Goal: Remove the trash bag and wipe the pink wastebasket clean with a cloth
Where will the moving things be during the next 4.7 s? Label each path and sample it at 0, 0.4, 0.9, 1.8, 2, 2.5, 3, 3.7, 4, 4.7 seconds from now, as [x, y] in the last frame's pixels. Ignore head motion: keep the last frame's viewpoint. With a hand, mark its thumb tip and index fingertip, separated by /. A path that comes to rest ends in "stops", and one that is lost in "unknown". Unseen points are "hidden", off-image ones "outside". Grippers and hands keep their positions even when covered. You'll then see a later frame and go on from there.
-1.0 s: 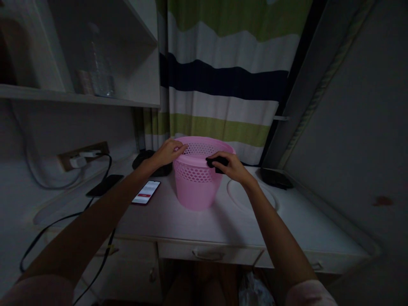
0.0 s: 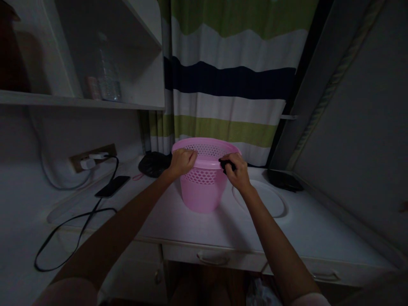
black cloth: [227, 165] [209, 163] [221, 164] [211, 165] [214, 165] [204, 165] [229, 167] [208, 163] [233, 166] [209, 165]
right hand: [228, 163]/[221, 162] [202, 159]/[203, 161] [215, 162]/[213, 159] [207, 169]/[203, 163] [212, 170]/[207, 164] [201, 168]/[195, 162] [222, 169]/[217, 165] [204, 165]/[199, 161] [225, 168]/[221, 163] [205, 168]/[199, 164]

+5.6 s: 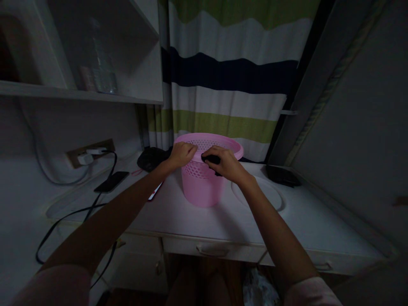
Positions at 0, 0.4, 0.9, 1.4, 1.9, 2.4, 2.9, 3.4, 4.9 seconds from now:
black cloth: [212, 161] [234, 163] [206, 159] [233, 162] [221, 162] [238, 163] [215, 163] [217, 165] [234, 161]
left hand: [196, 147]/[193, 156] [197, 146]/[193, 155] [197, 147]/[195, 155] [197, 146]/[194, 155] [198, 147]/[194, 155] [194, 146]/[185, 154] [194, 146]/[189, 155] [199, 149]/[192, 157] [199, 149]/[192, 155]
right hand: [208, 161]/[201, 158] [226, 163]/[220, 159] [202, 160]/[195, 157] [224, 160]/[219, 158] [214, 162]/[209, 159] [230, 161]/[225, 158] [207, 162]/[202, 159] [210, 164]/[204, 160] [227, 159]/[224, 156]

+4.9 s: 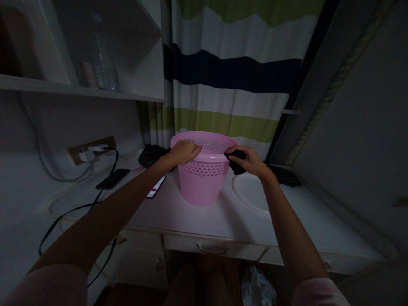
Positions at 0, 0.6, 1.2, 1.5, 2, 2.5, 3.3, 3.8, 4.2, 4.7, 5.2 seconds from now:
black cloth: [237, 160] [216, 161] [233, 160] [215, 164] [236, 162] [216, 162] [226, 161] [224, 158] [215, 162] [211, 160] [222, 161]
right hand: [230, 158]/[227, 155] [209, 156]/[210, 160] [234, 152]/[230, 153] [213, 159]/[209, 157] [237, 159]/[233, 153] [213, 158]/[209, 158] [228, 149]/[228, 149] [217, 150]/[218, 145] [211, 156]/[206, 154] [205, 159]/[204, 153] [215, 160]/[212, 154]

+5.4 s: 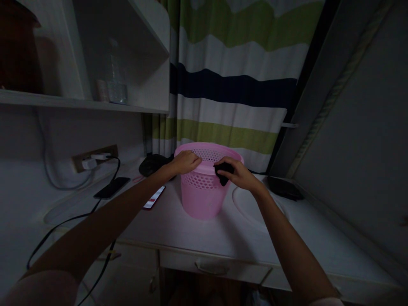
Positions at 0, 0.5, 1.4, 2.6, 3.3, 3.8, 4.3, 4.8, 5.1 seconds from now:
black cloth: [223, 172] [199, 170] [213, 172] [211, 171] [228, 172] [219, 171] [204, 171] [224, 175] [223, 173]
right hand: [218, 172]/[215, 166] [199, 169]/[200, 165] [210, 167]/[211, 166] [211, 163]/[211, 165] [226, 166]/[223, 167] [219, 165]/[217, 166] [203, 164]/[205, 165] [222, 169]/[220, 170] [223, 166]/[220, 168]

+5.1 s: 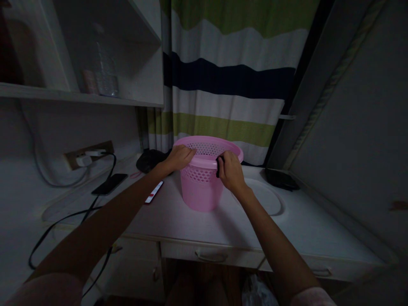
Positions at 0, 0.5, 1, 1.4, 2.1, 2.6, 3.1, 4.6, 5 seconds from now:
black cloth: [219, 166] [200, 162] [225, 166] [201, 163] [225, 164] [200, 165] [227, 167] [201, 163] [224, 166]
right hand: [219, 159]/[217, 160] [200, 159]/[199, 159] [225, 161]/[220, 160] [201, 165]/[196, 158] [225, 166]/[219, 158] [202, 167]/[192, 159] [225, 163]/[220, 158] [203, 168]/[198, 154] [225, 168]/[216, 158]

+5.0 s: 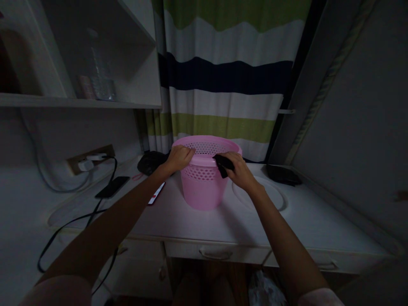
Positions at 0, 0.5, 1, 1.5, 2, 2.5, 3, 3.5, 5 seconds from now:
black cloth: [223, 164] [195, 161] [233, 164] [200, 161] [228, 162] [217, 163] [203, 163] [225, 163] [201, 162]
right hand: [225, 166]/[216, 156] [199, 162]/[197, 157] [231, 163]/[224, 158] [206, 164]/[200, 156] [228, 161]/[221, 156] [219, 163]/[213, 157] [207, 167]/[202, 157] [223, 159]/[218, 158] [207, 166]/[199, 156]

